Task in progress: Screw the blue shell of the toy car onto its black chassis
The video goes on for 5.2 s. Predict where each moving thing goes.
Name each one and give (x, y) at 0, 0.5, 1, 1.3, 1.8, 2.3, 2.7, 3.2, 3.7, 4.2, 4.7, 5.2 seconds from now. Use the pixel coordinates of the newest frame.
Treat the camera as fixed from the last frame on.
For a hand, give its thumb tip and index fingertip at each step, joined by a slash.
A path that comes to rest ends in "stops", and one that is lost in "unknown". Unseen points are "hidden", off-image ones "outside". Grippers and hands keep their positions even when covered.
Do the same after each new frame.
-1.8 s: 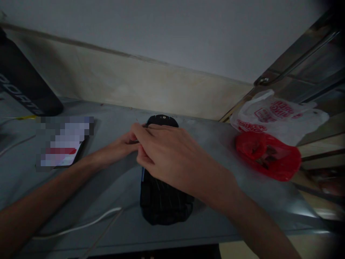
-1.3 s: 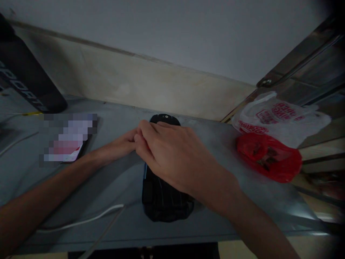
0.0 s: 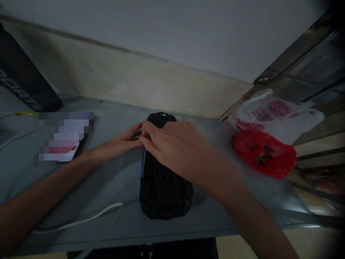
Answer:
red-handled screwdriver: (148, 144) (148, 143) (149, 140) (149, 139) (150, 136) (202, 130) (191, 145) (188, 143) stops
left hand: (149, 142)/(153, 133) (147, 144)/(149, 141) (148, 142)/(151, 139) (149, 141)/(152, 137) (149, 141)/(153, 136) (149, 142)/(152, 121) stops
right hand: (149, 140)/(147, 139) (144, 139)/(142, 135) (147, 139)/(140, 134) (146, 138)/(144, 135) (142, 136)/(142, 131) (197, 124)/(190, 123) (188, 144)/(184, 143) (184, 142)/(181, 140) stops

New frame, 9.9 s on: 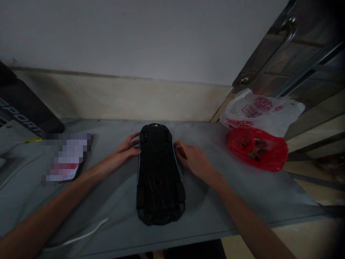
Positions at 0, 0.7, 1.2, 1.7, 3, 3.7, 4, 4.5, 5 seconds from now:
red-handled screwdriver: (180, 152) (180, 151) (180, 152) (180, 152) (185, 140) (184, 141) (183, 142) stops
right hand: (178, 152)/(176, 150) (178, 152)/(175, 150) (178, 152)/(175, 150) (178, 153)/(175, 150) (178, 138)/(180, 135) (179, 141)/(173, 133) (176, 142)/(174, 135) (176, 144)/(172, 134) (177, 144)/(174, 131)

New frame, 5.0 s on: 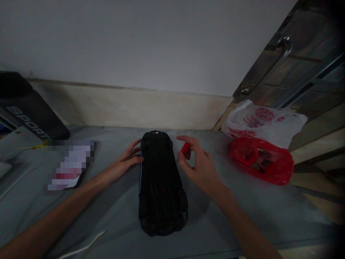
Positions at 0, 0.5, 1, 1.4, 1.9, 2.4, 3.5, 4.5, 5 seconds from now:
right hand: (179, 154)/(176, 140) (178, 154)/(177, 141) (178, 153)/(178, 140) (179, 153)/(180, 143) (182, 154)/(179, 141) (181, 154)/(180, 142) (178, 155)/(180, 142) (188, 158)/(180, 149) (179, 156)/(173, 144)

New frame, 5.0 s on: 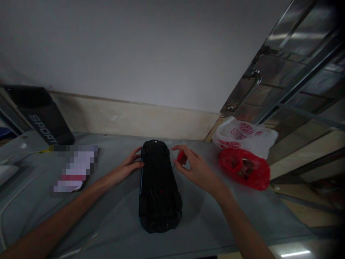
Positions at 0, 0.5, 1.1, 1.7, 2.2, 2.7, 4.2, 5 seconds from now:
red-handled screwdriver: (180, 158) (171, 155) (147, 157) (149, 156) stops
left hand: (144, 162)/(145, 146) (145, 163)/(146, 146) (145, 164)/(146, 148) (146, 163)/(148, 152) (145, 163)/(148, 153) (145, 163)/(148, 150) (145, 163)/(147, 154) (144, 163)/(147, 153)
right hand: (176, 162)/(171, 152) (168, 161)/(166, 155) (144, 161)/(143, 159) (143, 158)/(143, 159) (143, 156)/(140, 156) (145, 159)/(140, 157) stops

